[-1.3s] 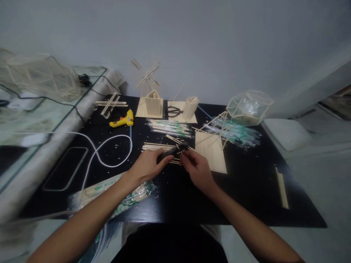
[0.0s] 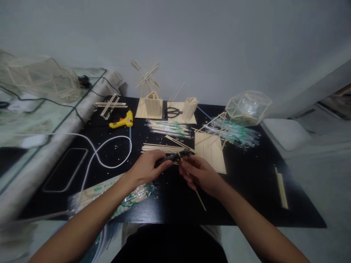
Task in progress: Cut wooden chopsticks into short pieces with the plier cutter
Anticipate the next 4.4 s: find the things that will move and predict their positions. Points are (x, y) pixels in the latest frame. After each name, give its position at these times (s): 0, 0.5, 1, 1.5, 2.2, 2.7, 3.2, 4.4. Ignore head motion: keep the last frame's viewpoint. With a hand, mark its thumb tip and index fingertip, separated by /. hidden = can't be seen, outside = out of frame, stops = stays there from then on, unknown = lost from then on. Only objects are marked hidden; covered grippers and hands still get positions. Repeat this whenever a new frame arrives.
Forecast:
black plier cutter: (174, 156) (173, 159) (169, 146) (164, 139) (160, 140) (161, 143) (162, 144) (137, 128)
wooden chopstick: (193, 186) (198, 191) (220, 192) (239, 161) (199, 169) (184, 149) (184, 152) hidden
left hand: (172, 161)/(165, 166) (172, 163)/(163, 170) (166, 150)/(157, 161) (159, 146)/(154, 160) (154, 142)/(161, 155) (152, 141)/(171, 160) (153, 139)/(170, 159) (133, 130)/(152, 136)
right hand: (181, 163)/(181, 163) (182, 170)/(179, 155) (201, 170)/(197, 155) (227, 146)/(229, 140) (189, 152)/(184, 144) (169, 136)/(165, 135) (169, 137)/(165, 137) (170, 149)/(166, 148)

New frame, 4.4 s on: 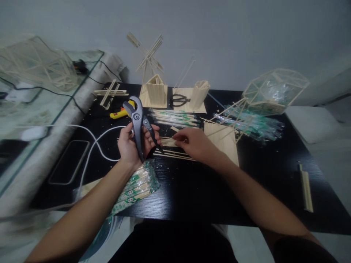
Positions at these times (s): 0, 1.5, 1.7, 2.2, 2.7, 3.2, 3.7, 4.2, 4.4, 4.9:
black plier cutter: (138, 119) (139, 118) (138, 118) (139, 118) (140, 119) (152, 123) (156, 124) stops
left hand: (132, 121)/(155, 129) (134, 121)/(157, 127) (134, 121)/(157, 127) (134, 121)/(157, 127) (134, 121)/(155, 129) (148, 127)/(156, 138) (151, 128)/(160, 139) stops
right hand: (176, 142)/(172, 141) (172, 174)/(173, 153) (176, 163)/(173, 154) (175, 156)/(174, 153) (181, 162)/(180, 153) (198, 160)/(192, 152) (193, 161)/(192, 153) (188, 161)/(190, 153) (185, 160)/(187, 153) (178, 156)/(179, 152)

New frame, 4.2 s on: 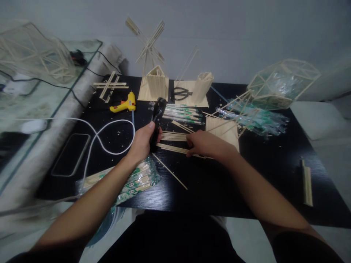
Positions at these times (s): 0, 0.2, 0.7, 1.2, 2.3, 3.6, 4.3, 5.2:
right hand: (189, 155)/(191, 148) (186, 154)/(188, 148) (179, 151)/(180, 146) (174, 149)/(175, 148) (174, 149)/(177, 145) (197, 149)/(194, 143) (176, 147)/(172, 148) (173, 147)/(174, 149)

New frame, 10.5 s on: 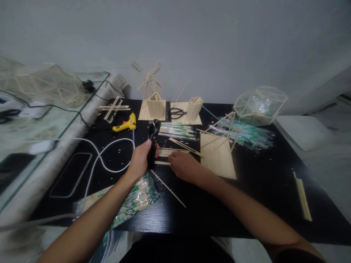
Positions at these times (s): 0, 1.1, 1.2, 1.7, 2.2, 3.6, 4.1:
black plier cutter: (153, 137) (152, 137) (152, 136) (129, 128) (127, 132) (137, 133) (158, 143)
wooden chopstick: hidden hidden hidden (164, 148) (164, 148) (170, 146) (184, 166)
left hand: (149, 140)/(159, 148) (148, 139)/(158, 148) (148, 139)/(158, 147) (123, 134)/(144, 138) (122, 136)/(143, 138) (151, 140)/(150, 145) (165, 152)/(165, 155)
right hand: (171, 163)/(170, 163) (171, 162)/(171, 163) (170, 163)/(172, 161) (175, 155)/(176, 156) (178, 154)/(177, 156) (193, 151)/(187, 152) (167, 158)/(167, 160)

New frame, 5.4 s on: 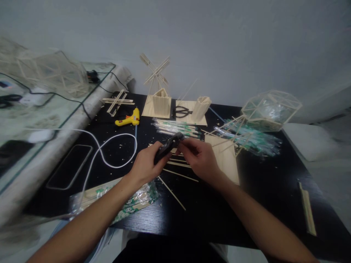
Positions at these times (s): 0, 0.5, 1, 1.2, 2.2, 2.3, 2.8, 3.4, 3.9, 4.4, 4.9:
black plier cutter: (170, 144) (171, 144) (171, 143) (171, 143) (172, 145) (171, 144) (166, 138) (139, 125) (147, 130) (149, 132) (166, 139)
wooden chopstick: (189, 153) (189, 153) (192, 155) (192, 155) (195, 159) (196, 159) (198, 164) (168, 146) (174, 162) (176, 162) (186, 161)
wooden chopstick: (179, 175) (179, 175) (179, 175) (179, 175) (179, 175) (179, 175) (179, 175) (179, 175) (179, 175) (177, 170) (193, 170)
left hand: (169, 154)/(164, 155) (168, 152)/(160, 159) (168, 151)/(163, 157) (168, 152)/(164, 157) (170, 151)/(166, 160) (169, 150)/(166, 160) (164, 145)/(161, 154) (149, 136)/(154, 142) (163, 143)/(158, 146) (163, 143)/(158, 148) (185, 157)/(178, 155)
right hand: (178, 145)/(175, 151) (177, 145)/(176, 151) (178, 144)/(179, 154) (177, 145)/(181, 157) (178, 145)/(176, 153) (178, 145)/(176, 152) (181, 142)/(175, 141) (196, 139)/(200, 142) (185, 177)/(185, 178) (195, 179)/(183, 180) (193, 172)/(187, 177)

